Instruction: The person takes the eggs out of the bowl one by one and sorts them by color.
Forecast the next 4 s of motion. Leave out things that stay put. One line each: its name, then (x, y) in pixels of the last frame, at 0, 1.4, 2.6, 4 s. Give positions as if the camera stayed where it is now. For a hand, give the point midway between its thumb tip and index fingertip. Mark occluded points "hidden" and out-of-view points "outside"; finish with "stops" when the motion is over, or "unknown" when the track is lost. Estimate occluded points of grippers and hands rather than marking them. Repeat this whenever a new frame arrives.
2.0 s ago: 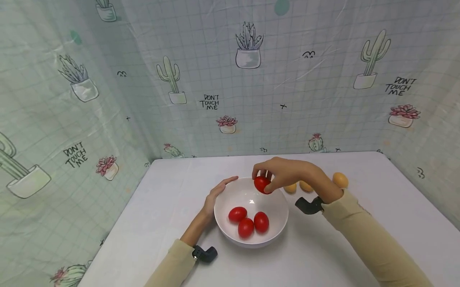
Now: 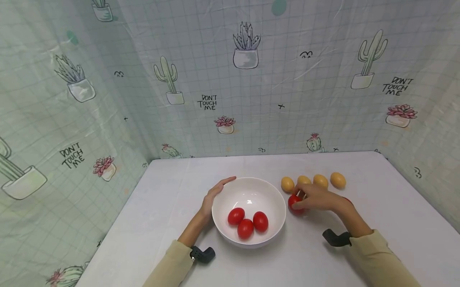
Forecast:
right hand: (291, 203) (294, 188) (231, 205) (232, 223)

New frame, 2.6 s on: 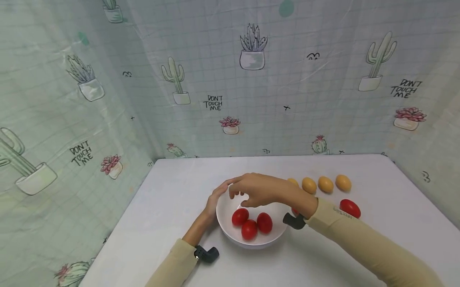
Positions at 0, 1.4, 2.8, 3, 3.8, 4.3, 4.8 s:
red egg: (240, 217) (238, 217) (311, 181) (317, 187) (322, 196) (322, 204) (323, 205)
right hand: (236, 205) (237, 224) (303, 186) (311, 192) (315, 198) (316, 206) (317, 208)

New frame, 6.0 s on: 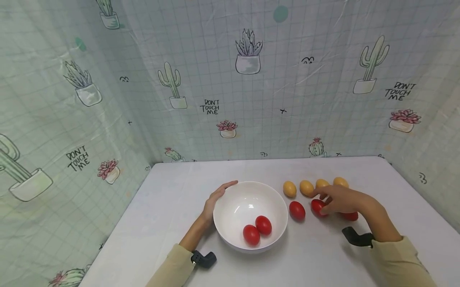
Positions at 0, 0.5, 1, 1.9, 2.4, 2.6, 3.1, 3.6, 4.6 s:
right hand: (315, 208) (313, 202) (306, 196) (290, 189) (266, 196) (251, 197) (235, 216) (239, 232) (242, 239)

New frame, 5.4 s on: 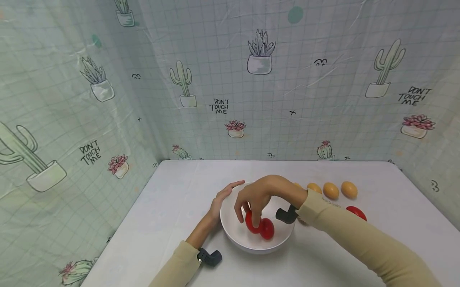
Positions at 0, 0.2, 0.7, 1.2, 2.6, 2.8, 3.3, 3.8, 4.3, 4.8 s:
red egg: (254, 222) (256, 217) (266, 207) (278, 199) (327, 193) (334, 194) (344, 195) (360, 196) (389, 205) (386, 215)
right hand: (248, 226) (251, 221) (263, 210) (268, 200) (321, 197) (327, 196) (337, 196) (353, 194) (380, 204) (379, 210)

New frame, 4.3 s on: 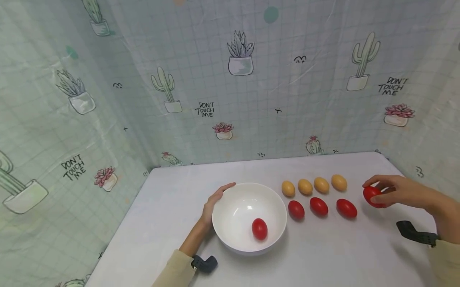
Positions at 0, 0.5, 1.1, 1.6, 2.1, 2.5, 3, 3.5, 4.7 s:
red egg: (374, 196) (373, 206) (370, 206) stops
right hand: (366, 195) (366, 202) (365, 203) (365, 203) (367, 200) (361, 188) (335, 183) (287, 189) (247, 227)

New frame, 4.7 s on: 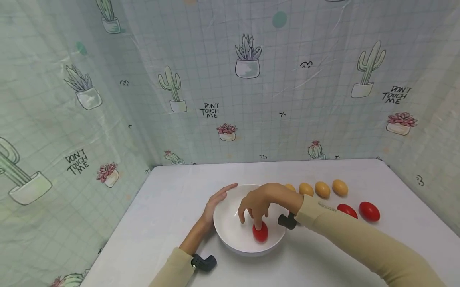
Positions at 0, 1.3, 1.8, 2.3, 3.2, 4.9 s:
red egg: (260, 231) (258, 231) (255, 220) (265, 202) (336, 187) (387, 206)
right hand: (249, 228) (254, 236) (248, 224) (257, 205) (330, 191) (383, 205)

